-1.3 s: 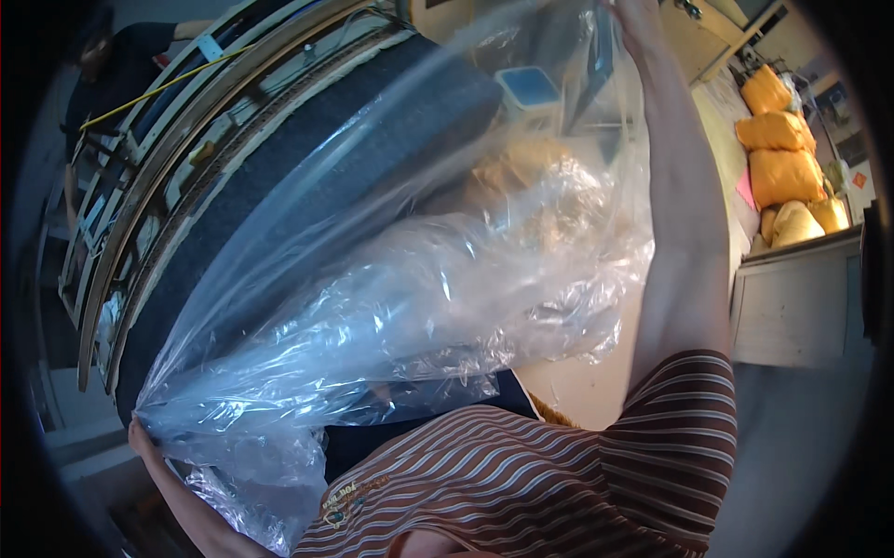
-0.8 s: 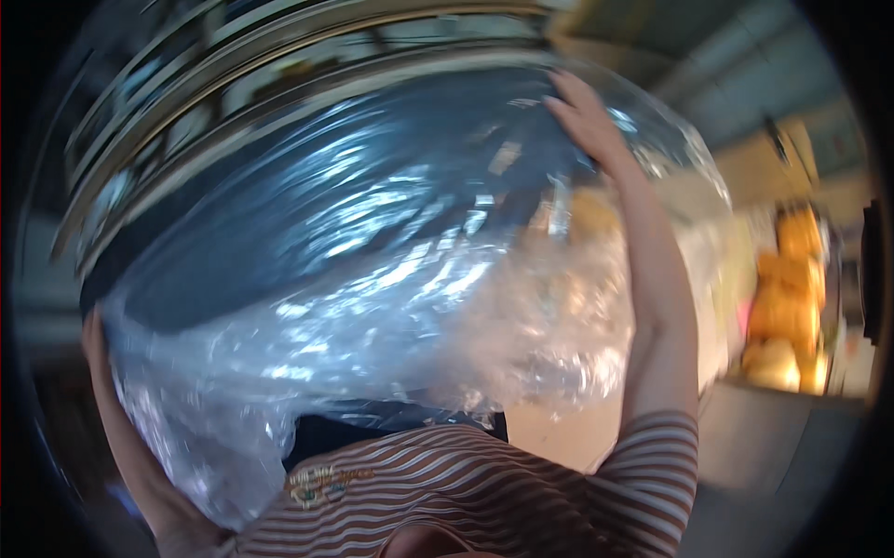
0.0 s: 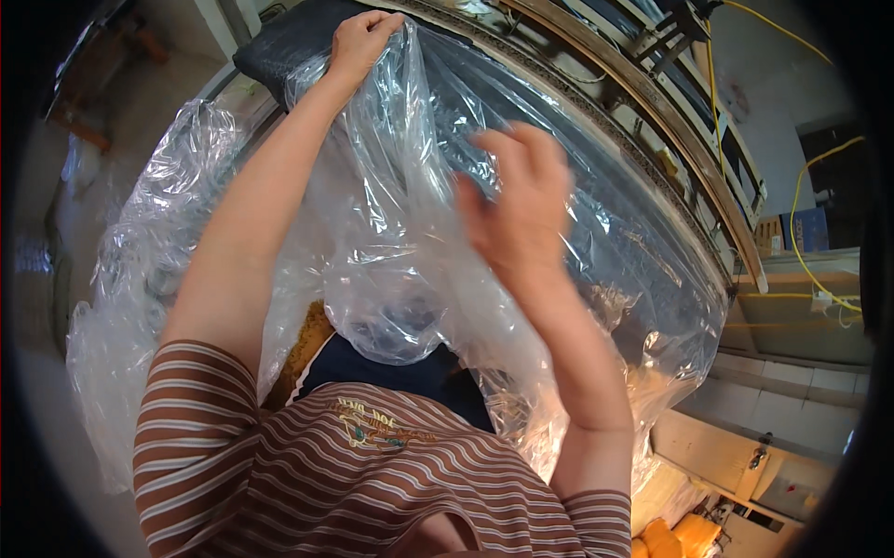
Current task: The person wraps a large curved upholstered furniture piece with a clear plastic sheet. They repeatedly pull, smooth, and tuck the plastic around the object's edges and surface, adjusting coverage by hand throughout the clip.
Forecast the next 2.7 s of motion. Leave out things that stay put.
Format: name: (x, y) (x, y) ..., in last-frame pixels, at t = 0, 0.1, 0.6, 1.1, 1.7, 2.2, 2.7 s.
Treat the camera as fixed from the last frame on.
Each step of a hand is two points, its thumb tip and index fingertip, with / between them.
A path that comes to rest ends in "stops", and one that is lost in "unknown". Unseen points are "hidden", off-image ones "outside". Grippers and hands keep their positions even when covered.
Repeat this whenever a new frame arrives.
clear plastic sheet: (426, 244) (415, 260) (502, 282) (541, 308) (478, 289) (548, 307) (542, 306)
left hand: (395, 19)/(388, 24) (400, 17)/(394, 20) (393, 16)/(387, 15) (348, 16)/(343, 16) (317, 24)/(311, 24) (318, 27)/(314, 26) (211, 38)/(223, 34)
right hand: (472, 178)/(495, 136) (405, 161)/(422, 108) (670, 438)/(670, 431) (674, 384)/(666, 385) (668, 327)/(678, 327) (698, 289)/(695, 287) (676, 266)/(677, 273)

